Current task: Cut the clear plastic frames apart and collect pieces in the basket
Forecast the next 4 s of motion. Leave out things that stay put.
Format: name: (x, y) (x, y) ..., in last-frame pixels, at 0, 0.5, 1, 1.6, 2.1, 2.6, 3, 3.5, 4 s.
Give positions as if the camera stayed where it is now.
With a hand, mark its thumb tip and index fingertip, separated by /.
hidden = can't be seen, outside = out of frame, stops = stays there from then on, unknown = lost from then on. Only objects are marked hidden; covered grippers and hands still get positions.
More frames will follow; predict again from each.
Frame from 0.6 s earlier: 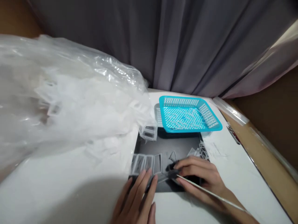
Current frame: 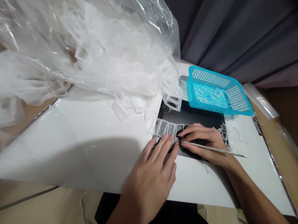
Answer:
long thin metal craft knife: (212, 149) (212, 153) (210, 167) (214, 150) (213, 148) (212, 160) (216, 153) (214, 159) (216, 163)
right hand: (184, 144)/(184, 145) (184, 146)/(183, 150) (186, 147)/(179, 150) (184, 144)/(185, 148) (183, 144)/(185, 147) (183, 147)/(180, 151) (184, 145)/(185, 149) (182, 146)/(184, 150) (182, 145)/(184, 152)

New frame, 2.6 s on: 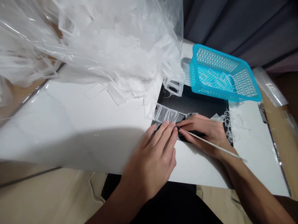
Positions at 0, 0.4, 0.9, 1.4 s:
long thin metal craft knife: (211, 144) (216, 137) (214, 142) (215, 146)

